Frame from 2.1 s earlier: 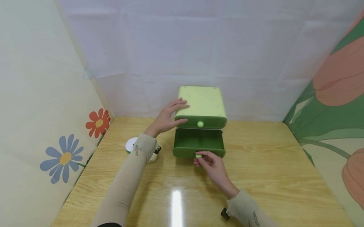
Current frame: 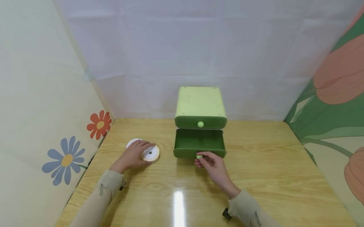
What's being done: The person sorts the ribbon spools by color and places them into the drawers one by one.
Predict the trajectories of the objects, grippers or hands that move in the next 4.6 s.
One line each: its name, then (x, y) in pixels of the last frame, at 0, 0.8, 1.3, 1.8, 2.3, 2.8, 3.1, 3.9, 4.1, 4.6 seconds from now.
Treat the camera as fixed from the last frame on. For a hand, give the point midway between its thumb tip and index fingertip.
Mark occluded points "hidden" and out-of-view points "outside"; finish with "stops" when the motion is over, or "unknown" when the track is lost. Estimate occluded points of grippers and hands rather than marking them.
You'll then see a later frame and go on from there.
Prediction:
cream ribbon spool: (150, 153) (152, 150) (158, 146) (165, 140) (176, 137) (190, 140) stops
left hand: (147, 154) (150, 151) (155, 147) (163, 142) (172, 139) (174, 137) (173, 137) (174, 115) (180, 114) (182, 116)

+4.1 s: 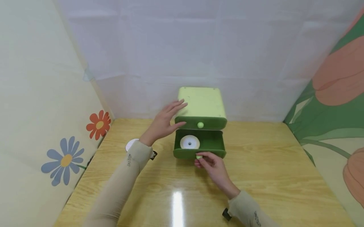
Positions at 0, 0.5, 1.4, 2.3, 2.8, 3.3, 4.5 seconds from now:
green drawer with round knob: (200, 148) (200, 148) (200, 144) (200, 141) (200, 140) (199, 138) (200, 136)
right hand: (192, 157) (191, 157) (192, 153) (192, 148) (191, 145) (191, 143) (191, 139)

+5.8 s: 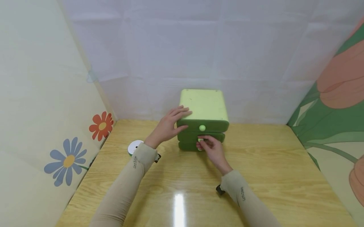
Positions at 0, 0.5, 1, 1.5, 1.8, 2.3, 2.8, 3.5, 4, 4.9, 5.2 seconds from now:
right hand: (193, 139) (193, 141) (200, 150) (193, 150) (192, 150) (193, 150) (192, 150) (193, 150) (193, 151) (192, 153) (192, 154)

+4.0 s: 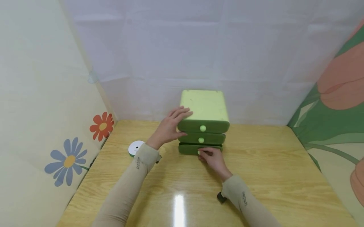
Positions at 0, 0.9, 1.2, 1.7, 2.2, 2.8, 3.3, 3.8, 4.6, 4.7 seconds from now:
green drawer with round knob: (200, 149) (200, 150) (200, 151) (200, 152) (200, 154) (200, 157) stops
right hand: (193, 151) (193, 153) (193, 154) (193, 158) (193, 161) (193, 165) stops

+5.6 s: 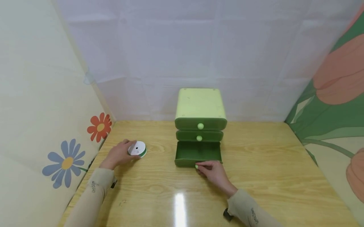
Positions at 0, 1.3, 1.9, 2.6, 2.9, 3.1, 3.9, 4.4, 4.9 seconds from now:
green ribbon spool: (137, 149) (155, 148) (172, 148) (179, 152) (182, 152) (184, 151) (188, 151) stops
left hand: (132, 150) (149, 148) (167, 148) (174, 152) (176, 152) (176, 151) (174, 148) (177, 133) (177, 128)

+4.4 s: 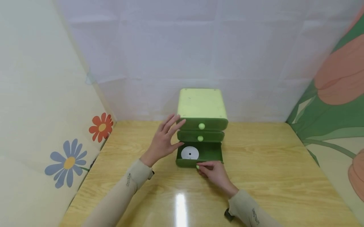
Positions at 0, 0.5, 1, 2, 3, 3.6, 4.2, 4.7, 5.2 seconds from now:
green drawer with round knob: (200, 156) (200, 157) (200, 156) (200, 155) (201, 151) (200, 149) stops
left hand: (178, 133) (178, 128) (180, 124) stops
right hand: (192, 166) (192, 166) (193, 166) (193, 164) (194, 155) (193, 151) stops

